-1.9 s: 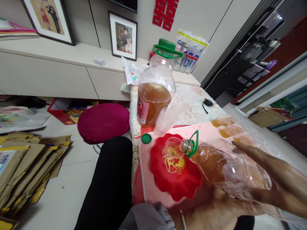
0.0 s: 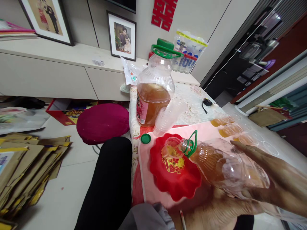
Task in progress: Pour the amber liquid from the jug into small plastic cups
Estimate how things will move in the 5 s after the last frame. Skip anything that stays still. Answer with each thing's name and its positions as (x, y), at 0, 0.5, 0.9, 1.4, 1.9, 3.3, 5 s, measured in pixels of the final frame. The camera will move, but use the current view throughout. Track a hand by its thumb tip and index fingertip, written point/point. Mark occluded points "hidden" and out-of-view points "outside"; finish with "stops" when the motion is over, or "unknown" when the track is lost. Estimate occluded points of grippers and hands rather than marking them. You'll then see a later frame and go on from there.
open clear plastic jug with green handle: (225, 167) (225, 168) (225, 168) (225, 168) (225, 167) (225, 167) (242, 164)
left hand: (283, 217)/(270, 177) (283, 221)/(267, 177) (288, 209)/(273, 178) (276, 199)/(264, 171) (285, 211)/(266, 172) (277, 210)/(265, 177) (265, 200)/(230, 162)
right hand: (237, 178)/(233, 145) (237, 178)/(234, 145) (235, 178)/(233, 145) (236, 179)/(233, 145) (237, 180)/(234, 145) (237, 179)/(233, 145) (248, 179)/(234, 138)

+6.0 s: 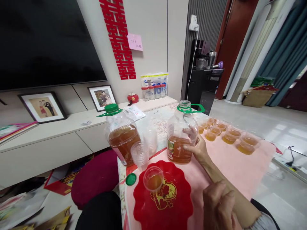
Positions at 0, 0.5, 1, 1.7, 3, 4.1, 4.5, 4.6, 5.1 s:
small clear plastic cup: (153, 180) (153, 180) (154, 179) (158, 182) (193, 177) (225, 143) stops
left hand: (220, 207)/(233, 194) (209, 225)/(218, 205) (159, 185)/(141, 167) (168, 186)/(148, 164) (188, 194)/(163, 164) (181, 194)/(165, 169) (184, 193)/(167, 170) stops
right hand: (182, 146)/(188, 126) (192, 145)/(195, 126) (206, 142)/(206, 146) (192, 166)/(193, 172) (205, 171)/(207, 175) (232, 137)/(229, 138) stops

